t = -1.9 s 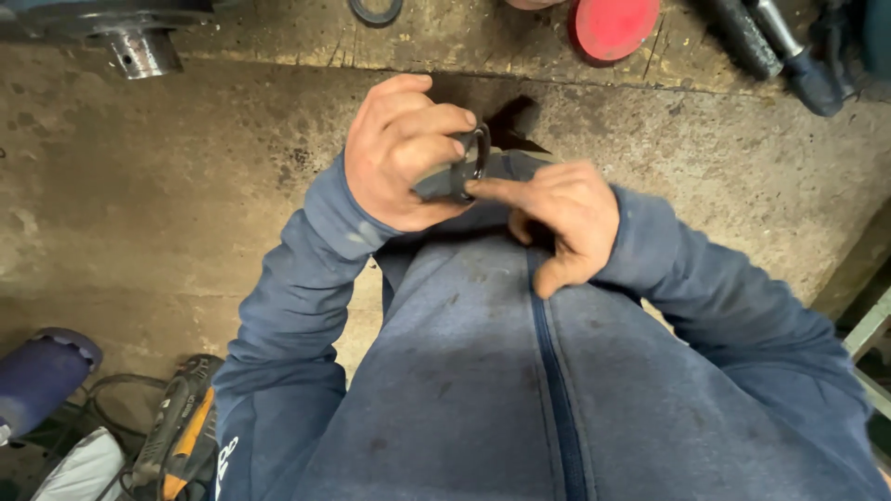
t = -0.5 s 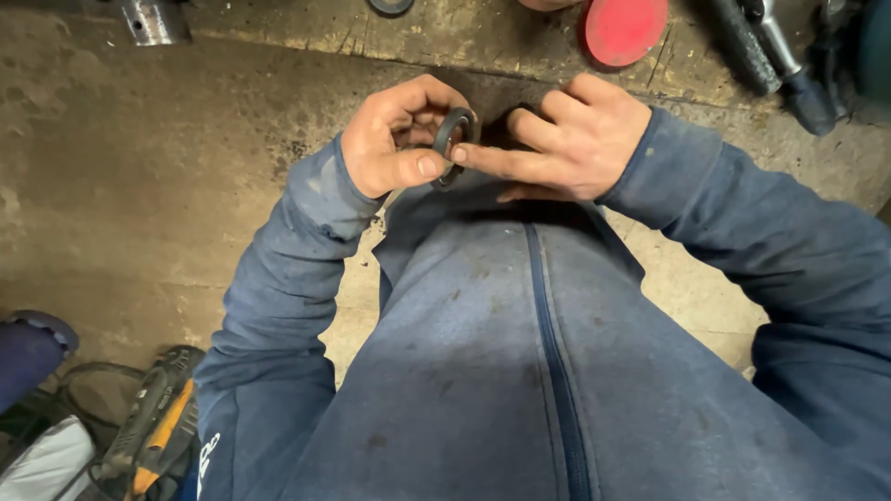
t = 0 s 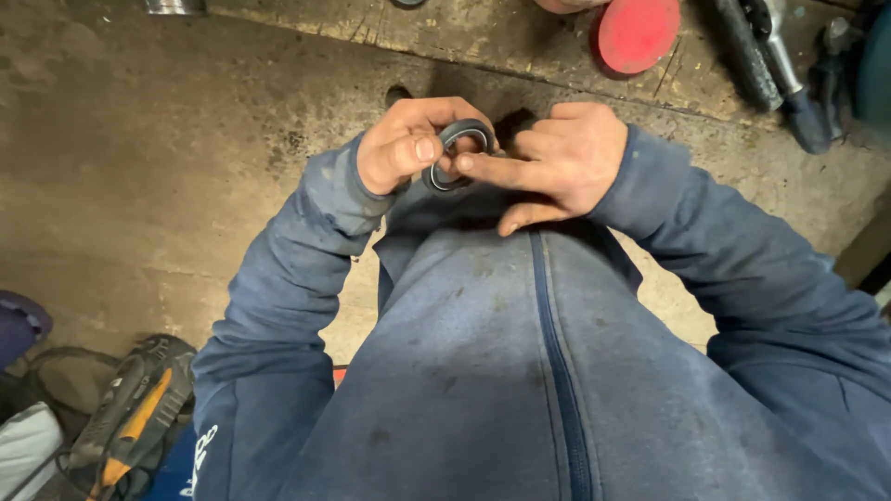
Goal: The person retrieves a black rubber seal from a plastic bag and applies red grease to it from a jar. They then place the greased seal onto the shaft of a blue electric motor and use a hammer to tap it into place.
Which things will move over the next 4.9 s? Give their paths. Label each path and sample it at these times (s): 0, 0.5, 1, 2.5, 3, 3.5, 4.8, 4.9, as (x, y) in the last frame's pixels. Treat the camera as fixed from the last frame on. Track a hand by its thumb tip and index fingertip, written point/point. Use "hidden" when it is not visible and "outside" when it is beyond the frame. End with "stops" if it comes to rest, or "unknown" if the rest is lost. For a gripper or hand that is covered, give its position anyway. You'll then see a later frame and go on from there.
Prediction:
black rubber seal ring: (458, 153) (448, 139) (438, 134) (513, 134) (389, 126) (281, 90) (282, 47) (286, 45)
left hand: (429, 144)/(484, 135) (418, 119)/(469, 126) (412, 125)/(451, 124) (514, 175)/(507, 97) (400, 148)/(356, 102) (277, 110)/(256, 72) (267, 63)/(269, 23) (273, 65)/(275, 24)
right hand: (508, 232)/(465, 166) (517, 164)/(476, 131) (518, 136)/(461, 131) (663, 148)/(740, 99) (617, 124)/(621, 121) (528, 183)/(532, 202) (310, 70)/(325, 65) (309, 63)/(323, 64)

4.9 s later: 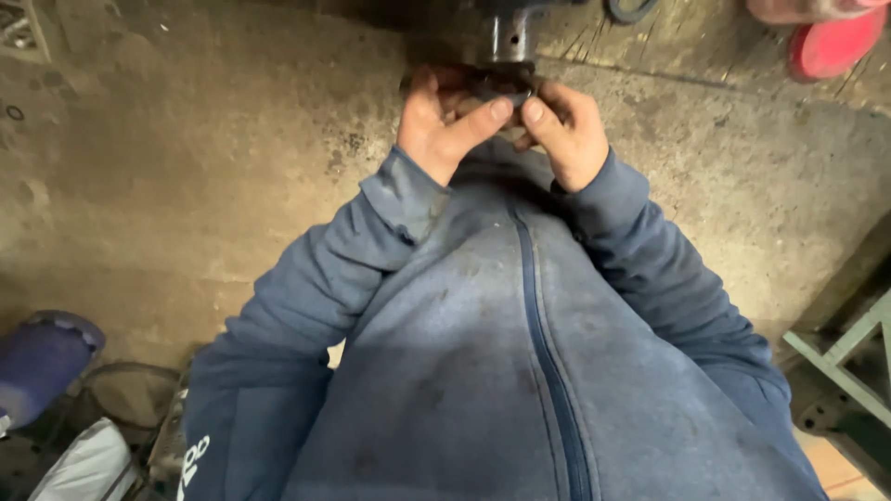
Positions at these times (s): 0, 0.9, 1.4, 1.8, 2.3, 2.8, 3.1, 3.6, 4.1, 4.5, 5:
black rubber seal ring: (503, 93) (520, 92) (518, 95) (527, 98) (523, 123) (525, 129) (533, 116) (540, 126) (526, 159) (524, 160) (524, 148)
left hand: (502, 113)/(495, 74) (484, 98)/(468, 89) (481, 100)/(459, 88) (511, 98)/(476, 73) (500, 129)/(482, 114) (511, 129)/(496, 101) (510, 120)/(497, 97) (512, 130)/(513, 105) (499, 154)/(496, 119) (515, 162)/(503, 102) (490, 162)/(486, 147)
right hand: (532, 110)/(514, 107) (562, 91)/(522, 85) (557, 96)/(515, 94) (551, 113)/(558, 97) (535, 132)/(557, 113) (551, 136)/(557, 107) (549, 125)/(562, 101) (548, 131)/(558, 107) (536, 161)/(531, 118) (535, 159)/(528, 112) (548, 153)/(545, 105)

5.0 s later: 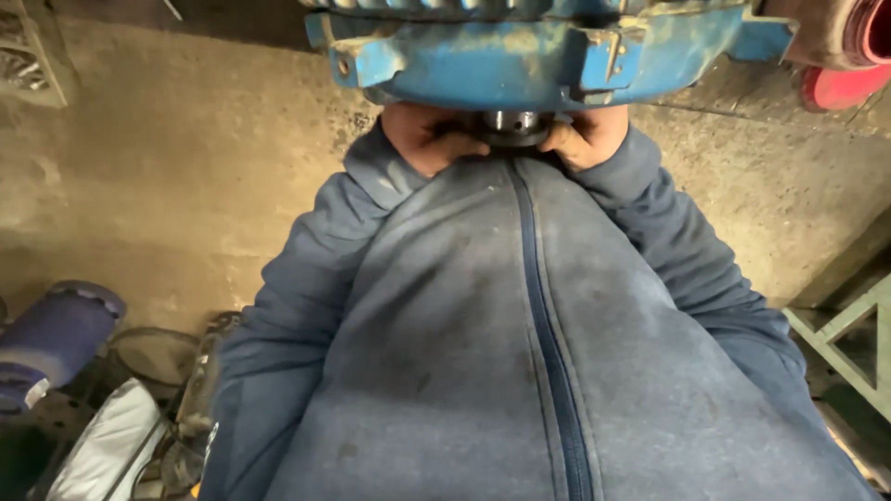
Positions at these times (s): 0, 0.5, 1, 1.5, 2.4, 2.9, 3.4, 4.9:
black rubber seal ring: (515, 138) (531, 96) (524, 76) (515, 106) (548, 128) (574, 126) hidden (652, 96)
left hand: (480, 153)/(475, 136) (496, 101)/(496, 111) (484, 65)/(511, 65) (515, 131)/(506, 103) (503, 147)/(433, 95) (492, 158)/(388, 45) (503, 163)/(449, 58) (575, 113)/(564, 89)
right hand: (539, 144)/(537, 90) (569, 90)/(552, 113) (550, 55)/(489, 76) (546, 119)/(490, 98) (556, 160)/(696, 107) (646, 199)/(730, 60) (664, 173)/(707, 83) (665, 84)/(555, 99)

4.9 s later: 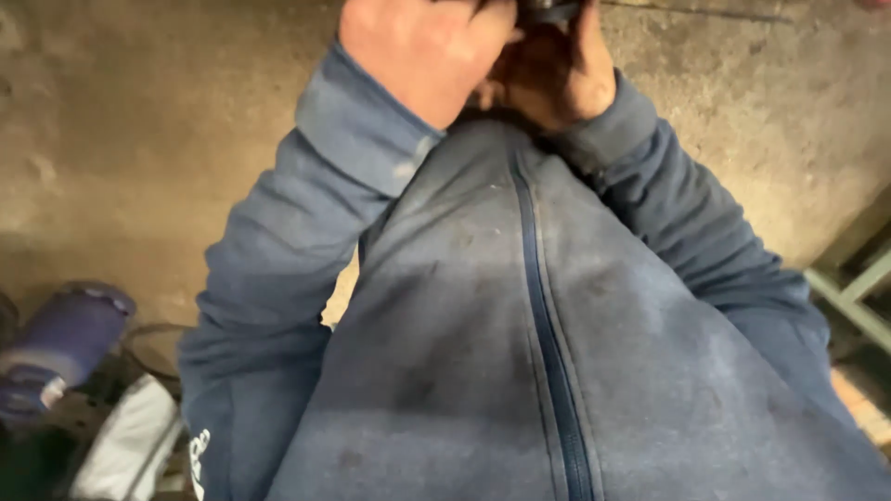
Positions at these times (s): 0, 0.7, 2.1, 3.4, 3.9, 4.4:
black rubber seal ring: (546, 13) hidden outside outside outside outside
left hand: (502, 50)/(486, 21) (400, 109)/(418, 86) outside outside unknown
right hand: (608, 4)/(492, 37) (376, 122)/(370, 98) outside outside unknown

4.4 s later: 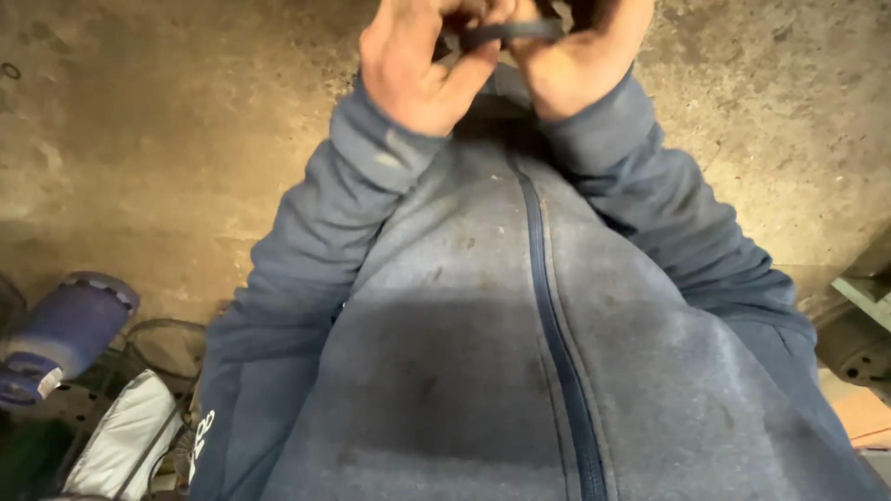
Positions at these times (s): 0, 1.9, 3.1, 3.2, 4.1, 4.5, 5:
black rubber seal ring: (512, 32) (524, 6) hidden hidden outside outside outside
left hand: (489, 36)/(470, 0) (491, 23)/outside (465, 47)/(467, 10) (488, 84)/(492, 36) (477, 27)/(472, 27) outside outside
right hand: outside (577, 21)/outside (548, 74)/(545, 28) (548, 82)/(535, 56) (544, 17)/(486, 47) outside outside

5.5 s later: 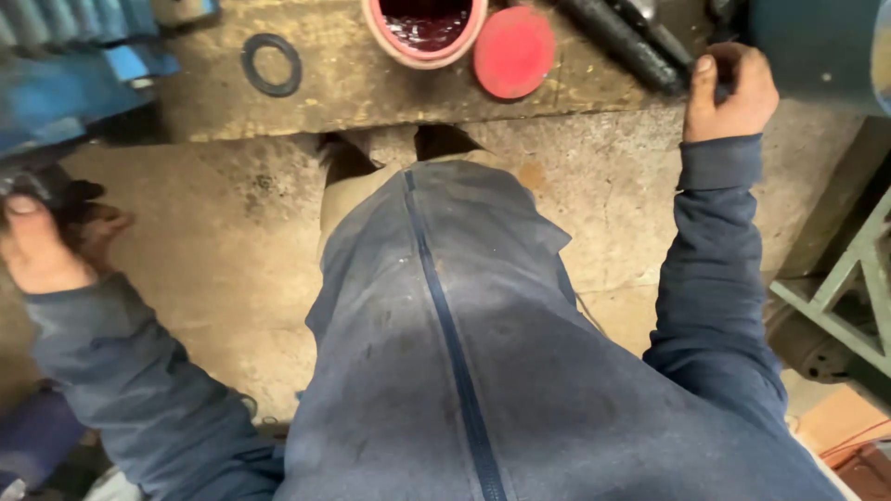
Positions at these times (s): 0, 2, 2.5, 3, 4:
black rubber seal ring: (35, 188) hidden (183, 177) (189, 192) (171, 211)
metal T-handle wrench: hidden hidden (297, 326) (242, 244) (368, 201)
right hand: (704, 63)/(711, 57) outside (297, 293)/(280, 287) (275, 260)/(267, 248) (363, 164)/(368, 146)

